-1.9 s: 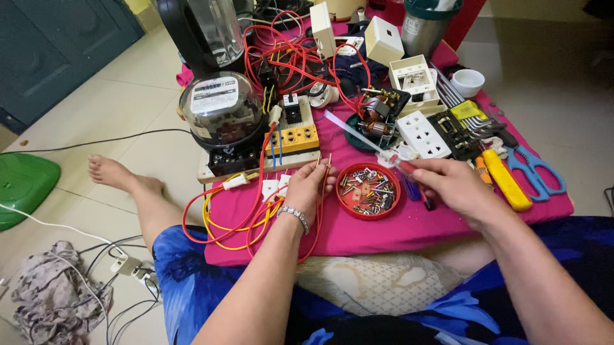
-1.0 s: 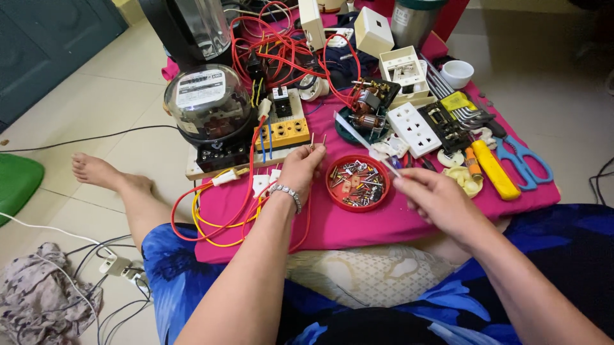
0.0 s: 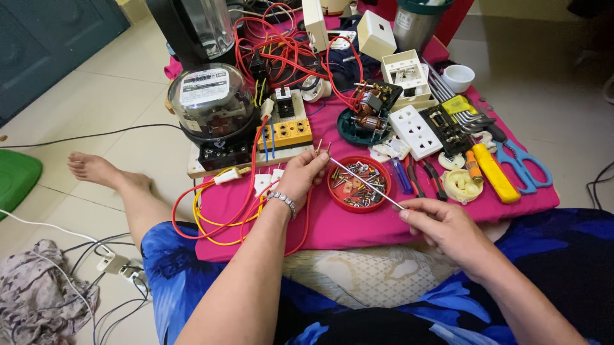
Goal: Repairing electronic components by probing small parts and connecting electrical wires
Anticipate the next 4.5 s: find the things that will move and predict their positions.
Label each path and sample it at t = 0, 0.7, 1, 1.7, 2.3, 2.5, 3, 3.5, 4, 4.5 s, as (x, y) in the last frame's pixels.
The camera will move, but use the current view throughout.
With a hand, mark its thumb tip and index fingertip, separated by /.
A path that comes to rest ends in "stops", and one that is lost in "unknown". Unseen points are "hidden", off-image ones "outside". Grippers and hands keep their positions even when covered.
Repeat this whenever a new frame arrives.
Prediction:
right hand: (408, 218)/(402, 210) (408, 206)/(401, 201) (407, 210)/(400, 201) (412, 208)/(398, 208) (407, 217)/(401, 199) (406, 221)/(398, 197) (412, 212)/(407, 190) (412, 219)/(408, 195) (414, 220)/(411, 192) (420, 218)/(413, 197)

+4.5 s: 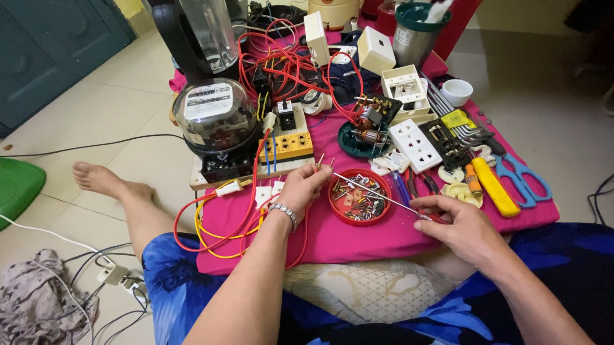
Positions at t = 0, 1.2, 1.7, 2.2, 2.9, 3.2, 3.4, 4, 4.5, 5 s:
right hand: (420, 228)/(412, 207) (419, 230)/(412, 215) (419, 225)/(414, 216) (420, 227)/(416, 214) (417, 227)/(422, 214) (421, 218)/(418, 223) (417, 225)/(422, 216) stops

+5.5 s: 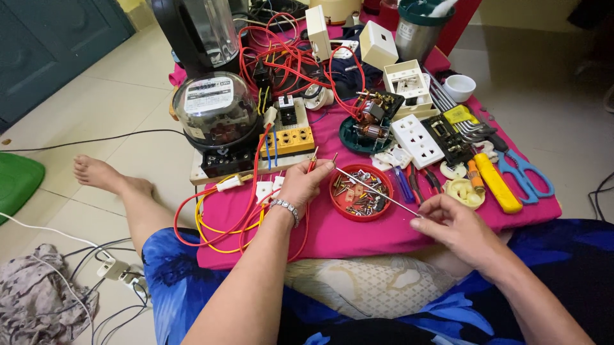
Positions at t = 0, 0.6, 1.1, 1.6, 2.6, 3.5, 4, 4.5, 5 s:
long screwdriver with red handle: (401, 205) (402, 203) (400, 205) (400, 178) (403, 170) (403, 172) (405, 172) (405, 195) (401, 204)
left hand: (333, 165)/(330, 163) (329, 163)/(331, 164) (328, 164)/(329, 165) (336, 164)/(330, 163) (348, 180)/(344, 173) (319, 164)/(329, 160) (329, 166)/(330, 162) (323, 155)/(322, 159) (325, 164)/(327, 160)
right hand: (415, 224)/(419, 211) (425, 208)/(419, 223) (425, 207)/(416, 216) (408, 197)/(406, 189) (411, 191)/(408, 185) (411, 191)/(408, 185) (410, 191)/(408, 185) (419, 219)/(418, 205) (420, 224)/(413, 213)

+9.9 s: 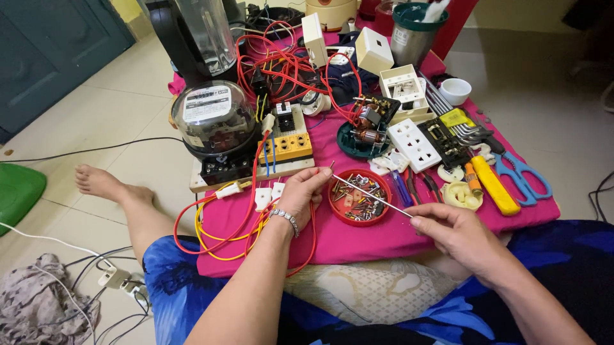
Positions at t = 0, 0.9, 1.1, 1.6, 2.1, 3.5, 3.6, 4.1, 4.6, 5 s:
right hand: (418, 224)/(405, 216) (419, 221)/(407, 214) (417, 227)/(410, 210) (417, 230)/(411, 211) (418, 231)/(411, 214) (412, 231)/(415, 216) (415, 231)/(423, 224) (417, 227)/(424, 223) (418, 225)/(420, 223) (415, 228)/(418, 222)

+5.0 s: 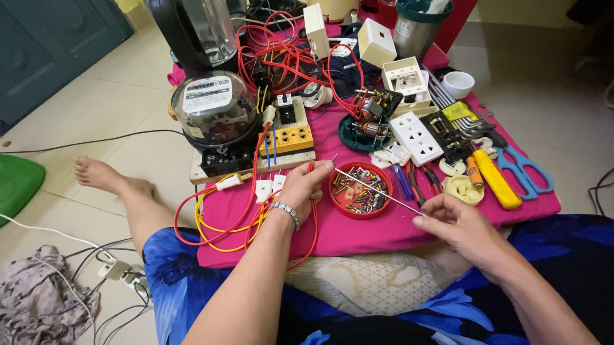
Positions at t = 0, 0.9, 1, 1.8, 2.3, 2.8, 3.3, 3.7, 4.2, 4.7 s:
long screwdriver with red handle: (403, 204) (401, 209) (401, 208) (404, 169) (399, 174) stops
left hand: (329, 166)/(330, 165) (329, 168)/(331, 169) (329, 169)/(331, 169) (334, 164)/(329, 166) (333, 164)/(330, 164) (332, 161)/(329, 163) (349, 172)/(343, 168) (348, 179)/(340, 167) (320, 181)/(319, 164) (321, 153)/(322, 139)
right hand: (418, 222)/(421, 217) (422, 217)/(420, 228) (423, 216)/(420, 228) (412, 182)/(412, 185) (407, 189)/(408, 187) stops

